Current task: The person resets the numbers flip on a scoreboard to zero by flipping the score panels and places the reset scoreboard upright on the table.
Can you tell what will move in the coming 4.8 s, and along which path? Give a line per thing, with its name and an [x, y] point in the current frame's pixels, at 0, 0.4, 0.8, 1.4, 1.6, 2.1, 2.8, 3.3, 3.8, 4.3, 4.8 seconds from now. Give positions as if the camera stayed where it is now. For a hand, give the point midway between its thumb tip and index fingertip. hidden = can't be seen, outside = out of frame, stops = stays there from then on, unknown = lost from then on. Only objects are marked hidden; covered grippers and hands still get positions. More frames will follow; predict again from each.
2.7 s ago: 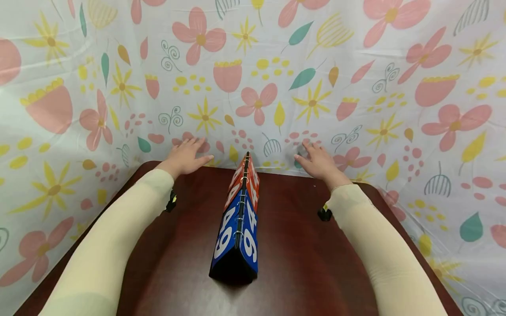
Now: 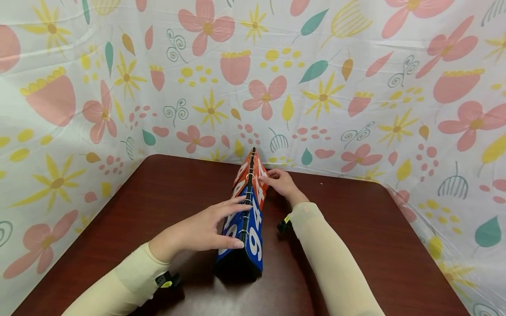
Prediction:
red score card 4/3: [261, 174] [264, 174] [264, 172] [268, 169] [270, 167] [275, 160] [268, 143] [256, 135] [238, 136] [225, 144] [226, 149]
right hand: [271, 176] [278, 175] [279, 172] [286, 169] [290, 167] [300, 155] [289, 132] [263, 132] [246, 144] [245, 156] [246, 157]

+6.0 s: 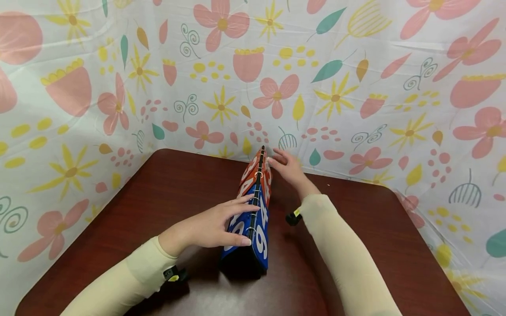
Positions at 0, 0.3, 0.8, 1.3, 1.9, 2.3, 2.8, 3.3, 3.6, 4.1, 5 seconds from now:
red score card 3/2: [267, 169] [267, 169] [270, 171] [272, 169] [273, 169] [273, 168] [273, 169] [276, 168] [278, 167] [281, 164] [279, 140]
right hand: [279, 154] [275, 167] [282, 174] [287, 176] [291, 172] [291, 171] [291, 172] [291, 175] [293, 172] [304, 162] [287, 134]

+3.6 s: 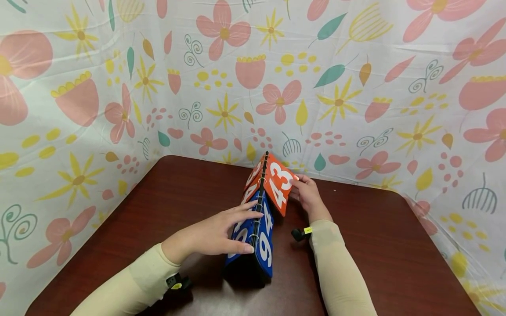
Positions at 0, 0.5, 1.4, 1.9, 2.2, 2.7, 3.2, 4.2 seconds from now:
red score card 3/2: [281, 173] [284, 169] [281, 145] [279, 143] [267, 137] [239, 147] [238, 160] [243, 159]
right hand: [298, 178] [309, 167] [290, 139] [290, 137] [270, 141] [254, 156] [257, 164] [262, 162]

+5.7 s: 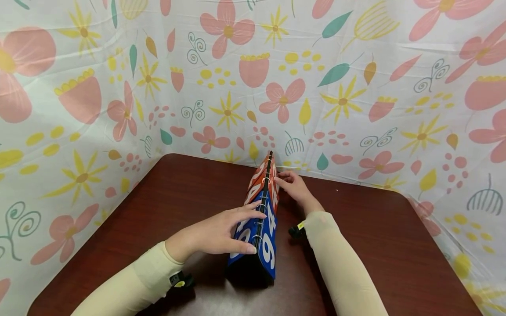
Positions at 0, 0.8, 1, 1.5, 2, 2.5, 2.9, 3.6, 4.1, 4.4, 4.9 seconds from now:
red score card 2/1: [275, 174] [278, 177] [279, 177] [280, 177] [282, 176] [289, 169] [293, 160] [278, 141] [247, 144] [242, 166] [259, 173]
right hand: [285, 176] [292, 184] [292, 184] [295, 180] [299, 183] [314, 167] [315, 158] [287, 134] [263, 152] [265, 166] [260, 168]

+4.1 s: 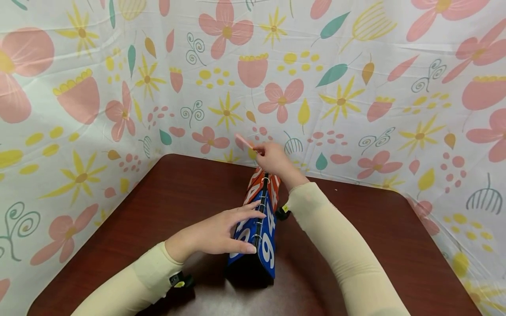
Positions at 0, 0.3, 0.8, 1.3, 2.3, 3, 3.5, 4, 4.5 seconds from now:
red score card 2/1: [247, 144] [241, 166] [258, 174] stops
red score card 1/0: [275, 175] [275, 175] [275, 175] [275, 175] [277, 176] [283, 174] [285, 174] [288, 167] [291, 156]
right hand: [262, 151] [265, 165] [259, 168] [285, 153] [291, 180] [299, 176] [303, 175] [314, 168] [315, 150]

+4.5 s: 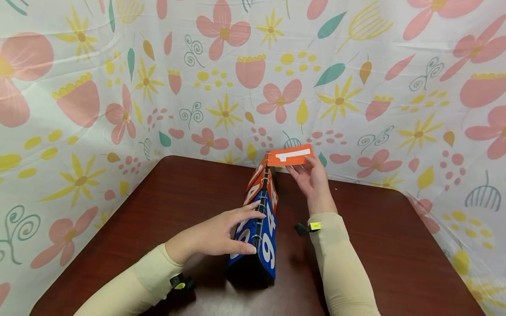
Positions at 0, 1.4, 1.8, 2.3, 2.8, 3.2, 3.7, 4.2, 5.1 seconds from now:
red score card 1/0: [290, 156] [251, 143] [242, 151] [252, 178] [257, 173] stops
right hand: [314, 150] [259, 145] [258, 158] [264, 170] [257, 168] [279, 157] [283, 176] [284, 185] [283, 193]

